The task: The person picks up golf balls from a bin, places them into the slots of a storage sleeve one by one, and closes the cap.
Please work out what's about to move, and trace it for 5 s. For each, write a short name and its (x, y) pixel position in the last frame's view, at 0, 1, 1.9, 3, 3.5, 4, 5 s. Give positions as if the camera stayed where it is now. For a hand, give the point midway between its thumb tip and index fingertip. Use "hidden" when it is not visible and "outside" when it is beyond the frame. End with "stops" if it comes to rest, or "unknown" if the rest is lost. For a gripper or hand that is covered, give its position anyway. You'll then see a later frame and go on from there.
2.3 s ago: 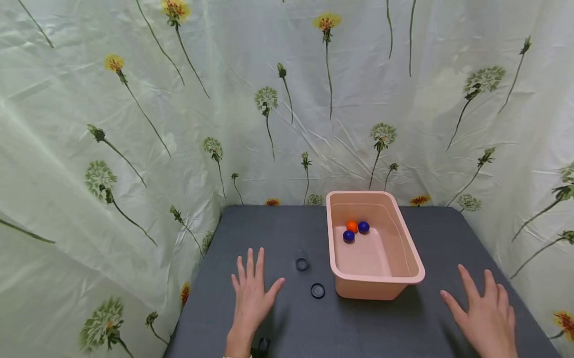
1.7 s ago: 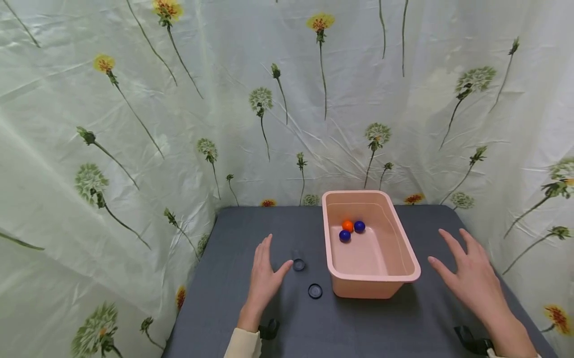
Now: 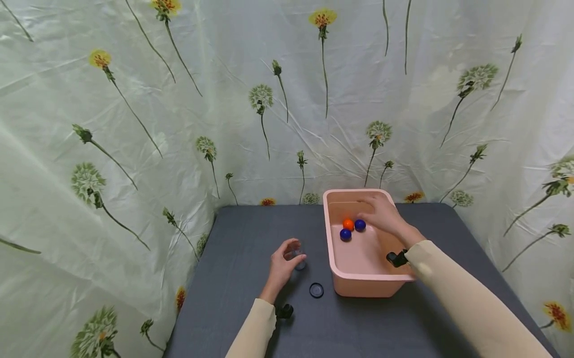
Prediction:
blue golf ball: (360, 226) (360, 226) (362, 235) (365, 233) (365, 234) (357, 231) (338, 237)
right hand: (356, 208) (356, 224) (360, 239) (363, 238) (362, 239) (352, 238) (331, 242)

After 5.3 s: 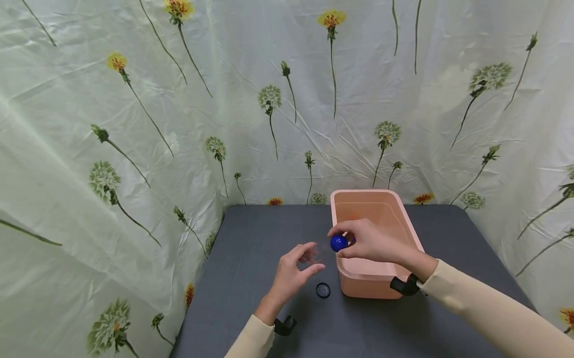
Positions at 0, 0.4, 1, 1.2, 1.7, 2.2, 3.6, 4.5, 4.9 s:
blue golf ball: (338, 243) (333, 245) (330, 251) (330, 252) (325, 256) (302, 270) (294, 265) stops
left hand: (319, 258) (320, 260) (323, 263) (323, 264) (322, 265) (321, 265) (309, 254) stops
right hand: (332, 248) (326, 252) (322, 257) (322, 256) (321, 259) (321, 258) (344, 221) (351, 224) (353, 227)

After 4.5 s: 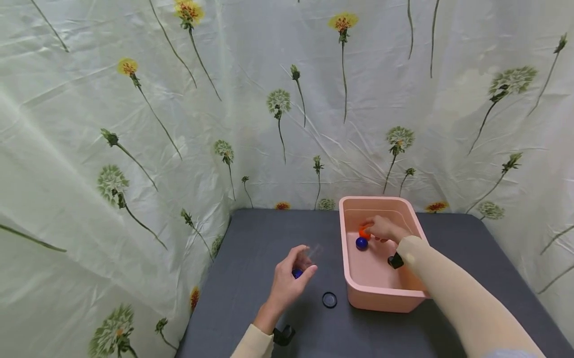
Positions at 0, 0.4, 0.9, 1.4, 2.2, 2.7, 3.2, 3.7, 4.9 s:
clear plastic storage sleeve: (308, 261) (309, 260) (307, 258) (305, 259) (316, 264) (319, 265) (321, 266) stops
blue golf ball: (297, 272) (297, 272) (293, 269) (294, 271) (302, 276) (304, 276) (305, 277) stops
orange golf ball: (364, 233) (364, 233) (372, 242) (374, 242) (373, 238) (370, 239) (369, 247) (361, 256) (351, 268)
left hand: (310, 261) (312, 261) (309, 259) (308, 259) (317, 268) (319, 271) (321, 271) (323, 272) (328, 271)
right hand: (361, 231) (362, 234) (372, 246) (375, 246) (368, 239) (362, 240) (357, 244) (349, 251) (341, 258)

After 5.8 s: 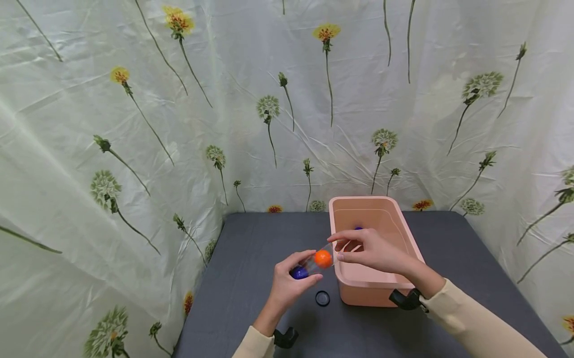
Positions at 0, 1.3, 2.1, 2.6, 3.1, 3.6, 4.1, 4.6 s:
clear plastic storage sleeve: (315, 264) (308, 261) (301, 258) (299, 257) (302, 258) (308, 259) stops
blue golf ball: (300, 273) (291, 272) (284, 269) (283, 269) (287, 269) (294, 270) (296, 272) (296, 274)
orange golf ball: (323, 259) (304, 264) (297, 260) (297, 259) (300, 260) (306, 261) stops
blue golf ball: (358, 228) (358, 228) (357, 233) (360, 240) (360, 236) (361, 235) (356, 237) (357, 240)
left hand: (317, 266) (306, 266) (299, 263) (298, 262) (301, 262) (307, 263) (308, 265) (309, 267)
right hand: (332, 252) (346, 222) (358, 236) (359, 245) (359, 241) (357, 241) (352, 242) (352, 244)

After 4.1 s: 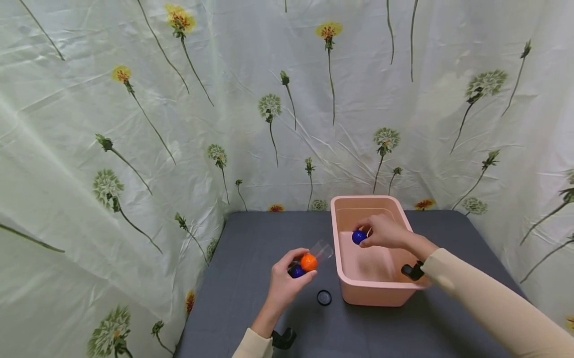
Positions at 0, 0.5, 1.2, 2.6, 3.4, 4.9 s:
clear plastic storage sleeve: (311, 260) (312, 263) (315, 264) (310, 272) (291, 273) (284, 283)
blue golf ball: (298, 271) (298, 274) (301, 275) (298, 281) (283, 283) (277, 294)
orange golf ball: (309, 263) (309, 265) (312, 267) (308, 273) (290, 274) (283, 285)
blue golf ball: (359, 237) (360, 239) (345, 249) (320, 264) (297, 263) (288, 273)
left hand: (310, 264) (311, 267) (314, 268) (311, 274) (291, 275) (283, 284)
right hand: (354, 241) (354, 243) (341, 251) (329, 260) (323, 281) (317, 305)

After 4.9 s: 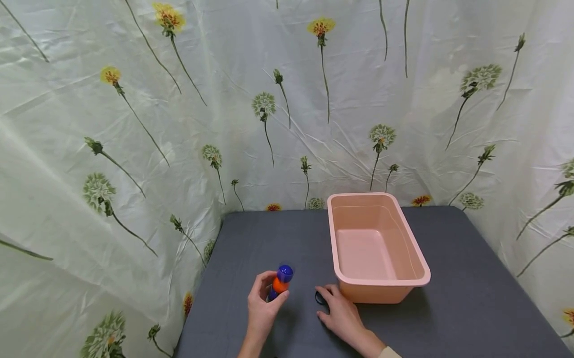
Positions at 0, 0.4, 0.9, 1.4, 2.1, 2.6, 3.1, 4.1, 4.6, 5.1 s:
clear plastic storage sleeve: (281, 283) (281, 284) (280, 286) (279, 287) (285, 288) (297, 291) (305, 287) (310, 296) stops
blue golf ball: (274, 294) (273, 295) (273, 297) (272, 298) (278, 299) (289, 302) (296, 298) (296, 304) stops
orange golf ball: (280, 285) (280, 286) (279, 288) (278, 289) (284, 290) (296, 293) (304, 289) (308, 297) stops
blue golf ball: (284, 273) (284, 274) (285, 276) (284, 276) (290, 279) (302, 282) (311, 279) (322, 290) stops
black round cap: (321, 297) (319, 304) (319, 309) (318, 304) (315, 289) (325, 271) (320, 268) (332, 285) (329, 285) (327, 283)
left hand: (280, 284) (279, 284) (279, 286) (278, 287) (285, 289) (296, 292) (304, 288) (312, 299) stops
right hand: (315, 304) (314, 308) (314, 314) (310, 307) (306, 292) (318, 272) (322, 277) (325, 291) (324, 290) (321, 287)

